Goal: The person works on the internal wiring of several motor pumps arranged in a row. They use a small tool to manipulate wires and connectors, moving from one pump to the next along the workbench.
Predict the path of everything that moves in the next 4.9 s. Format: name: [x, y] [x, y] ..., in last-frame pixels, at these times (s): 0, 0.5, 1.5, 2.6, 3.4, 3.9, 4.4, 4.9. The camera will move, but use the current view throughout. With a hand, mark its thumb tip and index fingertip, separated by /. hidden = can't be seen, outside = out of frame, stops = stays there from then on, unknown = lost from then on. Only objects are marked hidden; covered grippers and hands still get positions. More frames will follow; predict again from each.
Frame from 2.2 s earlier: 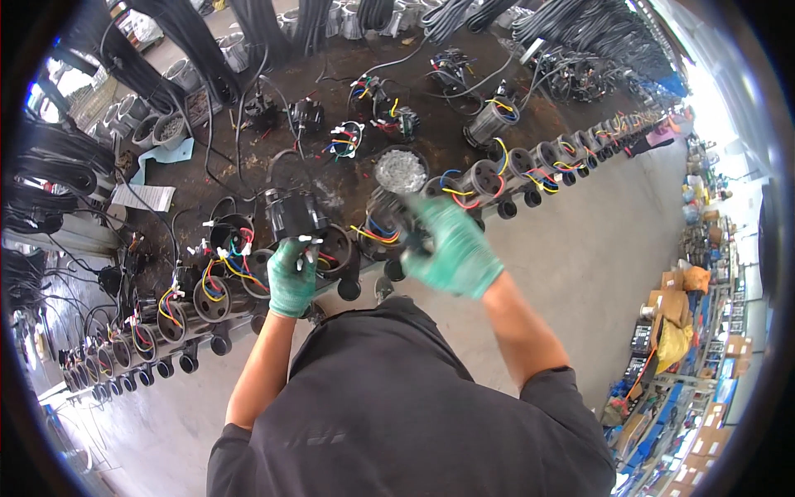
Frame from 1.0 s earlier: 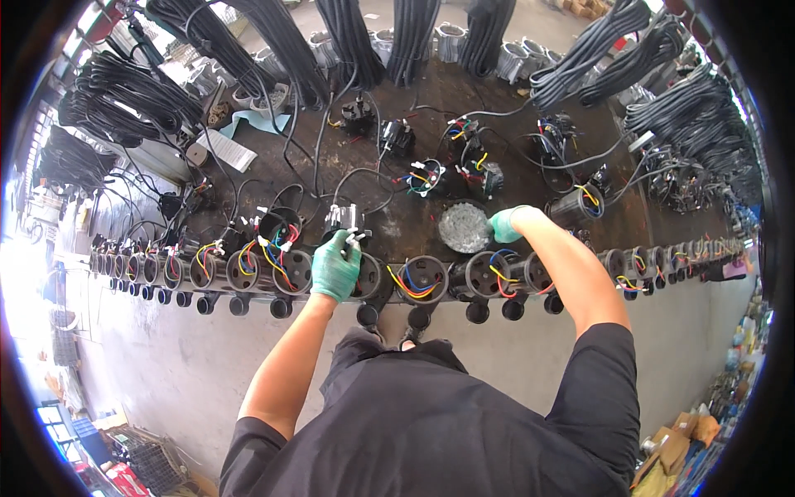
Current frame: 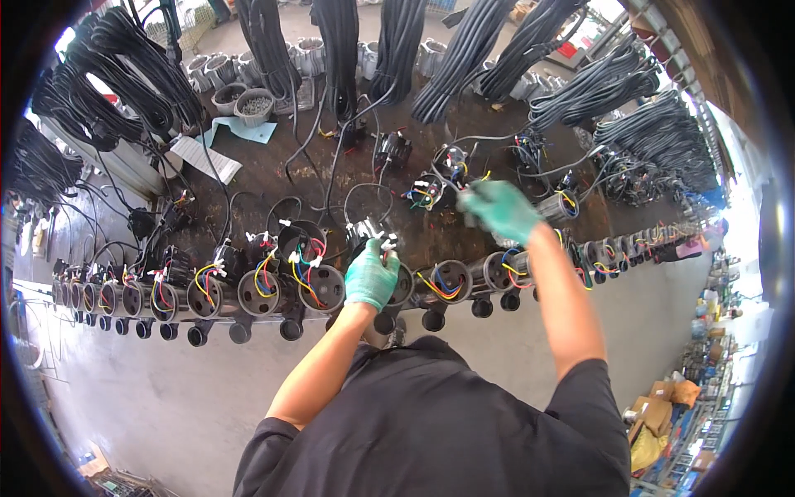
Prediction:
black pump cap with metal bracket: [364, 236] [369, 236] [382, 237] stops
round black pump cap with coloured wires: [452, 163] [503, 212] [448, 174] [473, 202] [439, 244] [442, 254] [442, 245] [452, 242]
black power cable: [447, 180] [531, 159] [380, 81] [525, 174] [512, 229] stops
left hand: [391, 252]/[380, 243] [479, 215]/[476, 179] [511, 169]/[495, 155] [431, 224]/[419, 207] [427, 253]/[427, 249] [436, 253]/[440, 256] [421, 253]/[418, 246] [442, 271]/[440, 253]
right hand: [464, 189]/[467, 203] [626, 125]/[588, 79] [471, 121]/[473, 125] [512, 164]/[499, 190] [449, 247]/[447, 217] [462, 266]/[468, 258] [467, 252]/[466, 251] [476, 252]/[482, 254]

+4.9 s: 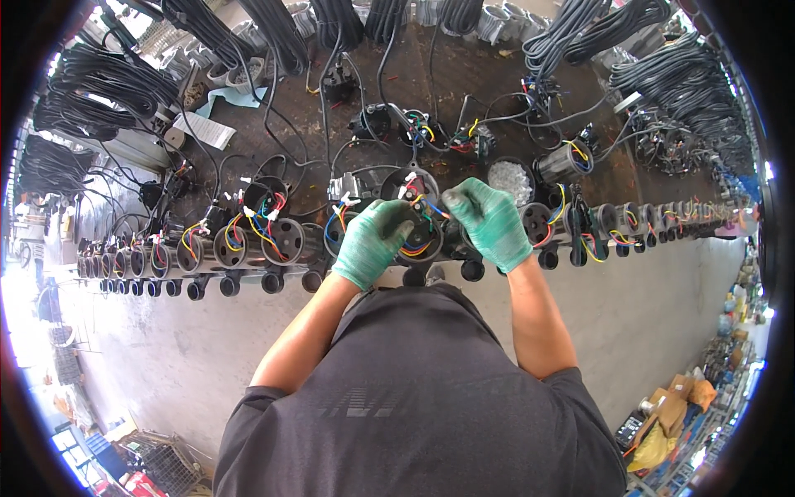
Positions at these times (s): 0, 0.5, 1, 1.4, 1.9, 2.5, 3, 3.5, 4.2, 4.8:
round black pump cap with coloured wires: [409, 193] [410, 193] [407, 195] [404, 191] [375, 172] [348, 165] [353, 166] [357, 166] [370, 170] [390, 176]
yellow, blue and red pump wires: [416, 248] [416, 248] [416, 248] [416, 248] [416, 248] [391, 234] [409, 176] [409, 238] [424, 245] [421, 234]
left hand: [409, 225]/[408, 206] [415, 227]/[419, 210] [414, 225]/[413, 213] [403, 214]/[401, 206] [388, 196]/[389, 177] [361, 189]/[365, 182] [369, 194]/[372, 186] [374, 197]/[377, 189] [398, 207]/[401, 196] [410, 216]/[413, 209]
right hand: [441, 204]/[453, 207] [423, 224]/[426, 227] [442, 194]/[437, 184] [431, 197]/[433, 189] [388, 175]/[395, 172] [390, 238]/[395, 219] [405, 180]/[399, 185] [442, 183]/[440, 178] [443, 243]/[446, 236] [437, 218]/[429, 210]

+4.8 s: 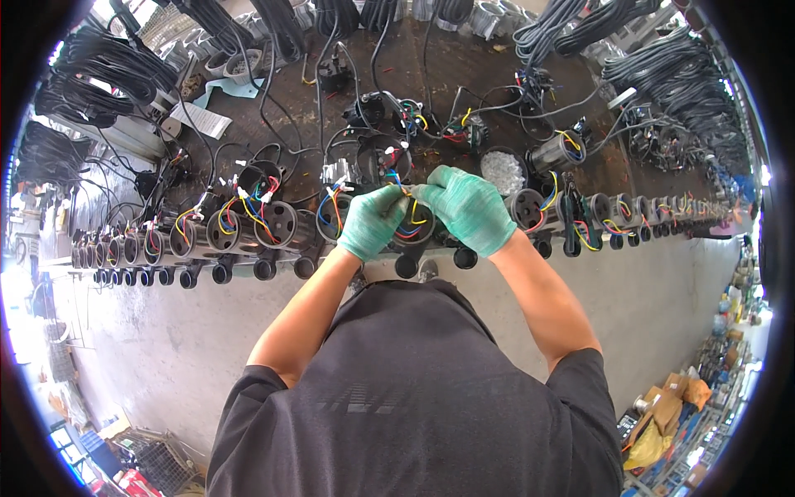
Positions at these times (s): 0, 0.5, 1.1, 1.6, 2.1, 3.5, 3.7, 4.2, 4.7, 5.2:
small translucent crimp connector: hidden hidden hidden hidden hidden hidden hidden hidden [430, 175] [414, 190]
right hand: [430, 201]/[422, 193] [424, 201]/[423, 195] [415, 202]/[418, 208] [418, 206]/[416, 196] [425, 201]/[413, 187] [492, 161]/[490, 157] [499, 184]/[500, 180] [513, 167]/[512, 165] [447, 186]/[437, 180] [420, 190]/[415, 181]

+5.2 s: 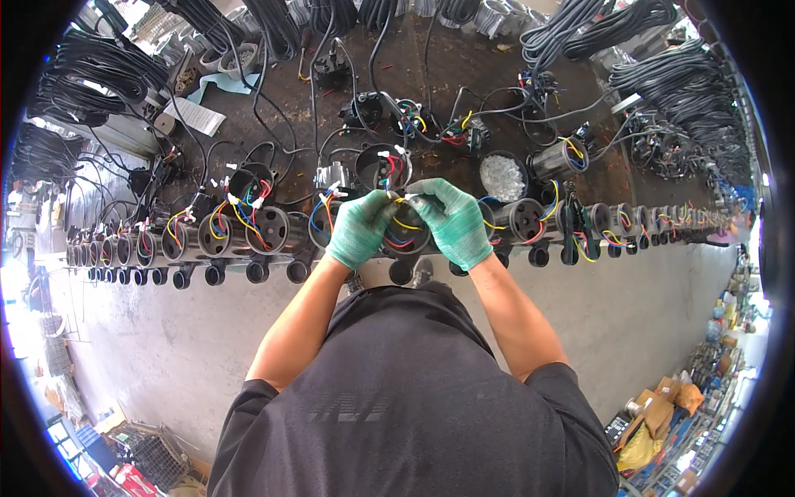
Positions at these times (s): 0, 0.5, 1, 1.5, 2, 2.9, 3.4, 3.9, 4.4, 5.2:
crimping pliers with dark green handles: [571, 222] [571, 222] [569, 209] [566, 196] [426, 224] [441, 219] [524, 200] [529, 217] stops
small translucent crimp connector: [410, 198] [395, 196] [393, 202] [398, 200] [403, 202] [393, 200] [408, 209] hidden hidden hidden
right hand: [416, 198]/[412, 188] [407, 201]/[407, 194] [533, 184]/[541, 172] [559, 224]/[573, 175] [441, 250]/[434, 195] [457, 248]/[447, 185] [515, 208]/[527, 186] [410, 199]/[412, 196] [402, 197]/[405, 191] [400, 238]/[407, 234]

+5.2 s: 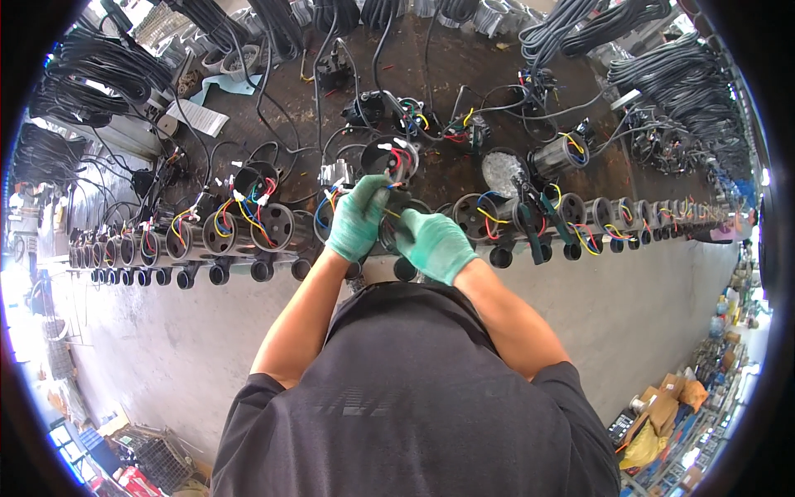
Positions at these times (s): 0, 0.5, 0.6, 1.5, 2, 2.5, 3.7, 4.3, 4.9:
round black pump cap with coloured wires: [389, 162] [397, 166] [400, 166] [411, 170] [408, 169] [412, 169] [406, 171] stops
yellow, blue and red pump wires: [394, 216] [408, 231] [409, 232] [410, 227] [409, 225] [409, 223] [403, 229] [404, 227] [408, 225]
left hand: [390, 192]/[393, 184] [401, 202]/[404, 193] [402, 203]/[405, 194] [406, 212]/[411, 200] [406, 213]/[410, 201] [405, 213]/[410, 202] [399, 211]/[406, 201] stops
right hand: [404, 234]/[411, 230] [426, 225]/[425, 218] [429, 224]/[427, 213] [420, 208]/[422, 206] [427, 209]/[422, 194] [425, 203]/[423, 198] [414, 207]/[416, 207] [516, 176]/[514, 172] [516, 146]/[515, 144]

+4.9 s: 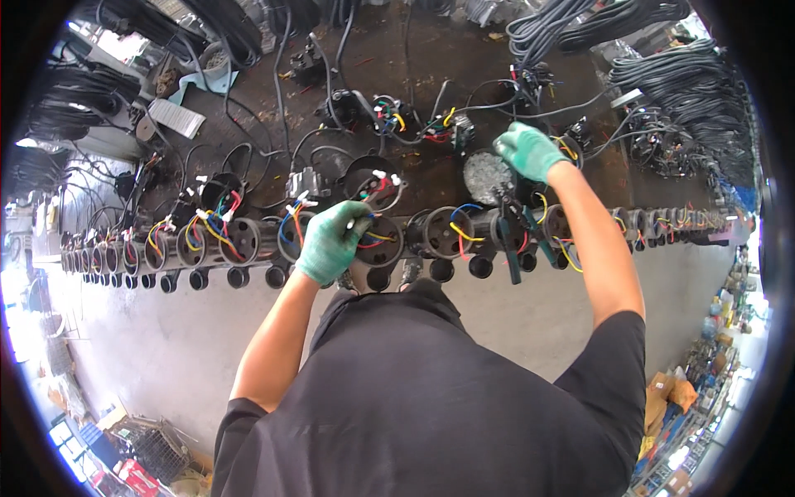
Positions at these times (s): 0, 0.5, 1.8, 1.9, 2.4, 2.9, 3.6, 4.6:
crimping pliers with dark green handles: [513, 227] [513, 227] [508, 220] [503, 220] [405, 238] [394, 235] [501, 211] [509, 229]
small translucent crimp connector: hidden [396, 215] [377, 215] [376, 215] [380, 213] [380, 216] [380, 219] [371, 224]
right hand: [500, 147]/[500, 145] [401, 219]/[394, 204] [507, 251]/[526, 193] [506, 248]/[519, 190] [416, 268]/[415, 212] [405, 264]/[408, 216] [499, 230]/[512, 188] [388, 214]/[386, 204]

